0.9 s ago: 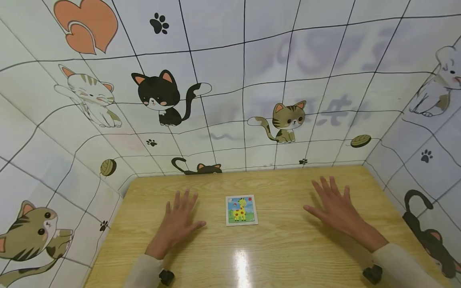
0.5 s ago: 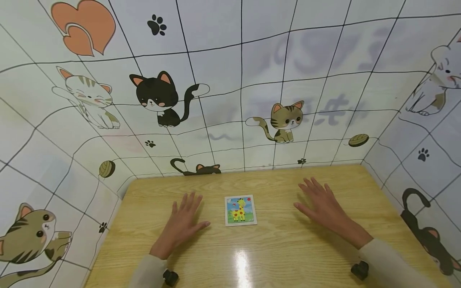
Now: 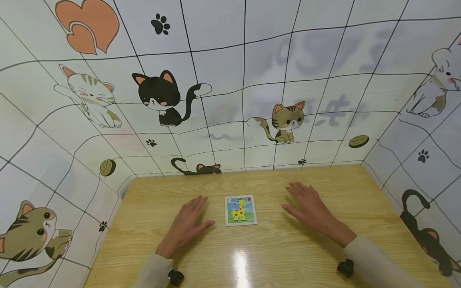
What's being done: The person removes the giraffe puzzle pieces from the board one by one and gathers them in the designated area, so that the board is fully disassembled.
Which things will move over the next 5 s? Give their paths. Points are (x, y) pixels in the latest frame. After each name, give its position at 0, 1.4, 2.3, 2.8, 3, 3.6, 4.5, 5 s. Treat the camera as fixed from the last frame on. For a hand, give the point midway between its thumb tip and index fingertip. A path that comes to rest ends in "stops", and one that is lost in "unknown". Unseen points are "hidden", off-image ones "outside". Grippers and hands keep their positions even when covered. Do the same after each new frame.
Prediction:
left hand: (213, 209) (231, 211) stops
right hand: (288, 197) (255, 198) (243, 204) (239, 204) (238, 205) stops

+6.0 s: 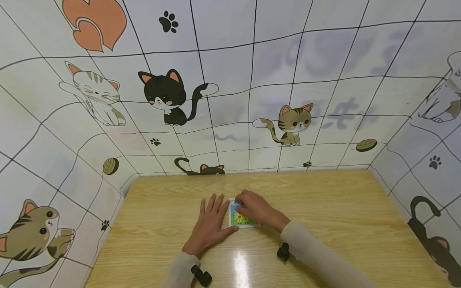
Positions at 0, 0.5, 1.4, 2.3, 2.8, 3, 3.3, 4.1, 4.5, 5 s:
blue puzzle piece with white cloud: (234, 205) (235, 204) (235, 204) (235, 204) (243, 199) (250, 198) (257, 199) (271, 205) (277, 206) (277, 206)
right hand: (238, 206) (238, 206) (238, 205) (238, 200) (248, 196) (255, 196) (261, 196) (276, 202) (281, 203) (281, 203)

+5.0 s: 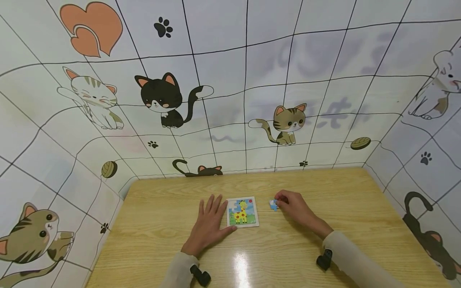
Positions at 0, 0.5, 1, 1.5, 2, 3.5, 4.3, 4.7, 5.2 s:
right hand: (278, 202) (279, 203) (278, 204) (277, 203) (267, 202) (244, 205) stops

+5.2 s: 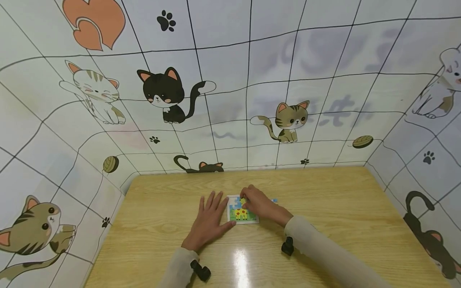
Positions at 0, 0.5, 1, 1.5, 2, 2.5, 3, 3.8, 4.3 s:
puzzle piece with giraffe head: (242, 201) (242, 201) (240, 200) (243, 196) (250, 196) (267, 197) (279, 202) (285, 203) (284, 203)
right hand: (244, 203) (244, 200) (244, 199) (248, 195) (257, 195) (273, 196) (285, 200) (289, 199) (289, 200)

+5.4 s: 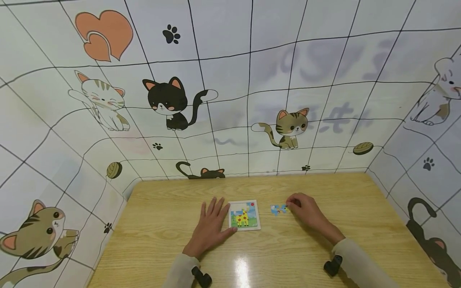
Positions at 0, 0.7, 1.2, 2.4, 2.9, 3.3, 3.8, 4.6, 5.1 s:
right hand: (290, 204) (284, 203) (271, 206) (254, 211) (254, 211) (254, 211) (253, 211) (253, 204) (253, 204)

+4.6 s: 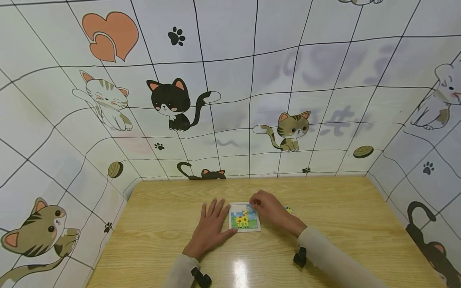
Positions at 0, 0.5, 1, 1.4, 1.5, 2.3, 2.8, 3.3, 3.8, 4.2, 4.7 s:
blue puzzle piece with red sun: (251, 206) (251, 206) (261, 200) (269, 198) (272, 198) (289, 204) (296, 207) (298, 210) stops
right hand: (253, 205) (254, 206) (264, 198) (272, 197) (275, 196) (292, 202) (299, 204) (300, 206) stops

